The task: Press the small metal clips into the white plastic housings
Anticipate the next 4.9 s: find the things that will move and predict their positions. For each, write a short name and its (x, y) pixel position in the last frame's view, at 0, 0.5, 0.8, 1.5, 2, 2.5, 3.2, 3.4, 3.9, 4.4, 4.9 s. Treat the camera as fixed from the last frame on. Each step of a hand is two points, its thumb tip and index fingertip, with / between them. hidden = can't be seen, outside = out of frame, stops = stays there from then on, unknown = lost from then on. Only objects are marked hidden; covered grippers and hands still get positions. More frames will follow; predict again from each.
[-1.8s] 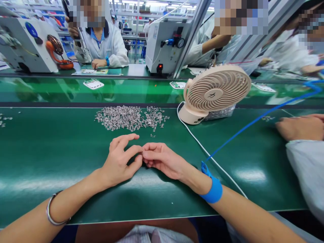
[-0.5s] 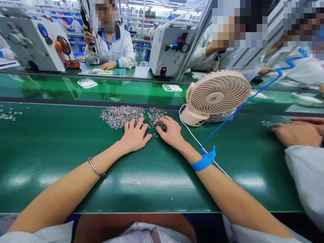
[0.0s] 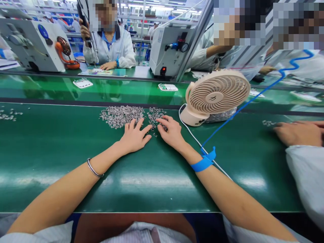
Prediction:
left hand: (150, 136)/(150, 125) (149, 134)/(147, 125) (149, 135)/(148, 124) (149, 135)/(150, 126) (149, 135)/(150, 126) (148, 132)/(148, 123) (146, 129)/(146, 130) (146, 129)/(146, 129) (149, 133)/(147, 126) stops
right hand: (159, 125)/(156, 122) (160, 124)/(156, 124) (157, 127)/(155, 125) (156, 127)/(153, 126) (156, 126)/(155, 127) (153, 127)/(150, 126) (155, 129)/(152, 130) (155, 131)/(151, 128) (170, 118)/(165, 116) (165, 113)/(164, 114) (168, 115)/(164, 110)

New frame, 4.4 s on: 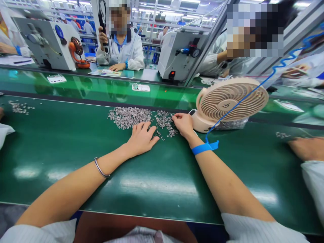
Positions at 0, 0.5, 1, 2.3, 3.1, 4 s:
left hand: (157, 137)/(155, 129) (156, 137)/(155, 129) (156, 137)/(155, 129) (155, 138)/(156, 139) (152, 134)/(152, 133) (152, 136)/(151, 130)
right hand: (173, 116)/(171, 118) (175, 119)/(172, 113) (173, 114)/(170, 114) (161, 139)/(159, 141) (170, 132)/(171, 138) (172, 131)/(171, 127)

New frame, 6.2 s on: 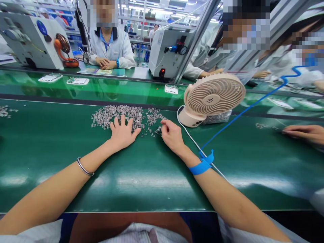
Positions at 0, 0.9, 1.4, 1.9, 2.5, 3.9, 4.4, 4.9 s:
left hand: (139, 128)/(131, 118) (132, 114)/(128, 108) (138, 120)/(132, 110) (141, 132)/(135, 117) (147, 147)/(143, 132) (145, 144)/(142, 131) (145, 144)/(142, 131) unknown
right hand: (164, 126)/(160, 125) (165, 120)/(160, 118) (162, 122)/(157, 119) (163, 122)/(158, 124) (159, 129)/(159, 132) (158, 131)/(156, 132) (160, 126)/(157, 127) (177, 119)/(171, 117)

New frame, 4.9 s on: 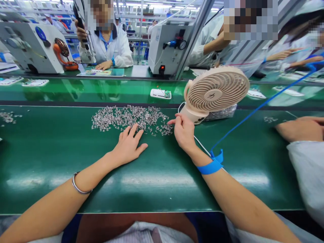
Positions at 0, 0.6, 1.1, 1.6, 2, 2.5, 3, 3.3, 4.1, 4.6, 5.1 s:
small metal clip: hidden hidden hidden (170, 122) (150, 134) (147, 139) (146, 137) (147, 138) (148, 139) (148, 140) (148, 137)
right hand: (178, 117)/(172, 115) (171, 133)/(167, 134) (169, 127)/(164, 125) (172, 121)/(170, 123) (153, 134)/(148, 131) (152, 137)/(145, 136) (149, 139)/(145, 137) (151, 139)/(145, 133) (151, 138)/(148, 140) (151, 139)/(148, 142) (152, 138)/(146, 133)

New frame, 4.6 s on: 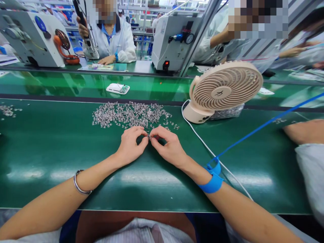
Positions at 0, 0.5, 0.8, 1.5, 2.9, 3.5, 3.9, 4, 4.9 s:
small metal clip: (149, 138) (149, 135) (148, 135) (147, 147) hidden hidden hidden hidden hidden
left hand: (145, 137)/(149, 138) (146, 135)/(150, 137) (146, 135)/(147, 136) (142, 134)/(142, 143) (145, 137)/(146, 141) (145, 135)/(145, 141) (145, 137)/(146, 143) (144, 136)/(145, 142) (145, 137)/(145, 145)
right hand: (153, 137)/(150, 140) (154, 136)/(147, 131) (149, 135)/(147, 134) (156, 135)/(153, 138) (154, 136)/(156, 135) (154, 138)/(149, 142) (155, 136)/(149, 138) stops

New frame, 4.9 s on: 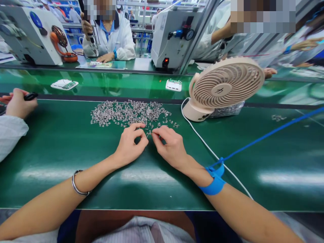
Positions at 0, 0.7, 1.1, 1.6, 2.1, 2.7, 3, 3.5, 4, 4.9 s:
small metal clip: (149, 134) (148, 136) (149, 134) (150, 134) (150, 135) (149, 135) (150, 136) (145, 146) hidden hidden
left hand: (144, 136)/(144, 143) (145, 138)/(145, 146) (144, 138)/(144, 145) (146, 135)/(151, 133) (148, 136)/(145, 144) (146, 135)/(146, 144) (145, 137)/(146, 143) (139, 131)/(139, 136) (136, 128)/(134, 119) (140, 131)/(133, 117)
right hand: (154, 134)/(150, 138) (148, 138)/(151, 145) (153, 134)/(156, 140) (151, 133)/(153, 139) (151, 137)/(150, 144) (150, 137)/(154, 143) (152, 138)/(158, 142) (157, 132)/(157, 137) (144, 145)/(144, 141) (150, 129)/(151, 118)

